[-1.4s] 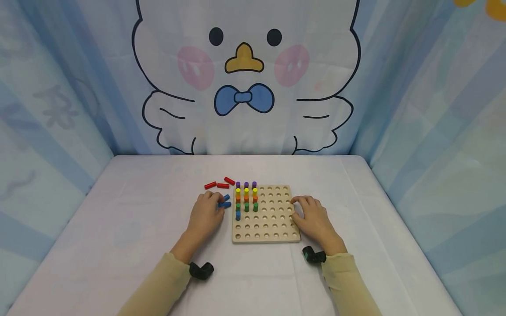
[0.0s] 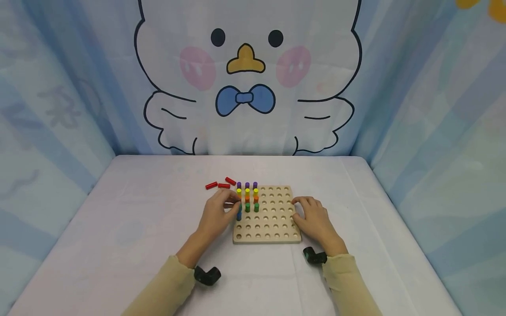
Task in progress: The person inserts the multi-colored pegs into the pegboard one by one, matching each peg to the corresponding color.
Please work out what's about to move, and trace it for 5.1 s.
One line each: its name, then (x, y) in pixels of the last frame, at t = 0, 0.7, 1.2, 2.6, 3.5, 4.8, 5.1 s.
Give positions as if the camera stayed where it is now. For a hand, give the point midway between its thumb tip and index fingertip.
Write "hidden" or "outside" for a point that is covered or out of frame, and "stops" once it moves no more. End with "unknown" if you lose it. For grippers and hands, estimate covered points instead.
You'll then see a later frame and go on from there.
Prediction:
blue peg: (239, 208) (248, 217) stops
blue peg: (226, 199) (226, 199) (226, 199) (224, 200) (227, 203) (252, 208) (255, 214)
left hand: (242, 201) (249, 211) (250, 215) (224, 202) (229, 199) (256, 205) (260, 210)

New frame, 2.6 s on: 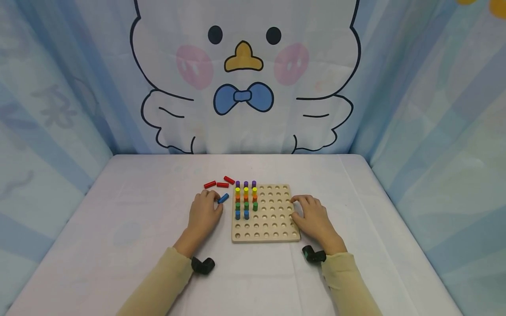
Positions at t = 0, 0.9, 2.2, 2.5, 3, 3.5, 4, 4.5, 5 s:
blue peg: (223, 199) (226, 202) (250, 207) (254, 213) stops
left hand: (222, 201) (227, 199) (255, 204) (258, 209) (259, 210) (260, 210) (259, 211) (245, 200) (224, 187)

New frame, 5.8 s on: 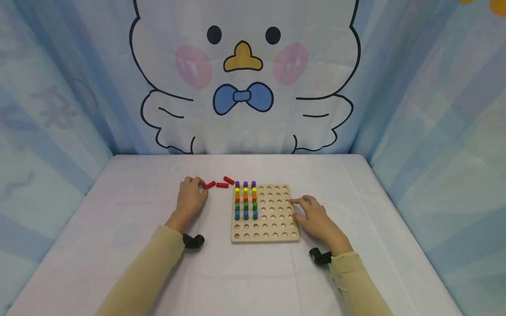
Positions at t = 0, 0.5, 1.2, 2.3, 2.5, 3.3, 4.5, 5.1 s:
red peg: (210, 185) (205, 186) (216, 191) (236, 227) stops
left hand: (207, 187) (208, 187) (223, 190) (239, 220) (240, 220) (241, 222) (223, 193) (219, 186)

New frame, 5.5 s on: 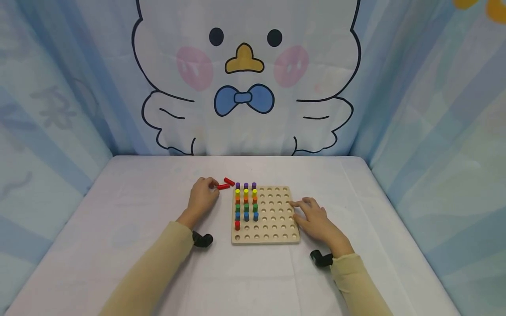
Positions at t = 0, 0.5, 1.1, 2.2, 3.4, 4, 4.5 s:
red peg: (223, 187) (222, 186) (216, 185) (237, 204) (247, 226) stops
left hand: (220, 188) (220, 188) (220, 185) (235, 199) (249, 221) (250, 225) (247, 215)

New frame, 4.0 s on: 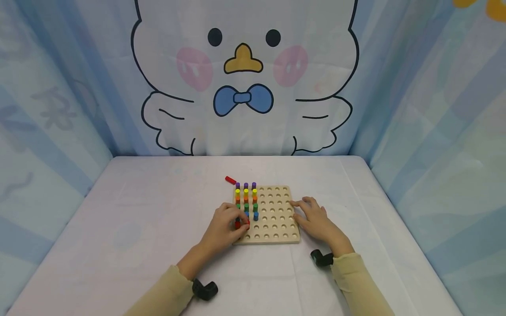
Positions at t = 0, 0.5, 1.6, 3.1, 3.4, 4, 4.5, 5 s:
red peg: (231, 180) (231, 180) (230, 180) hidden hidden (244, 199) (254, 215) (257, 224)
left hand: (250, 224) (247, 215) (234, 181) (228, 186) (233, 189) (249, 200) (257, 214) (261, 219)

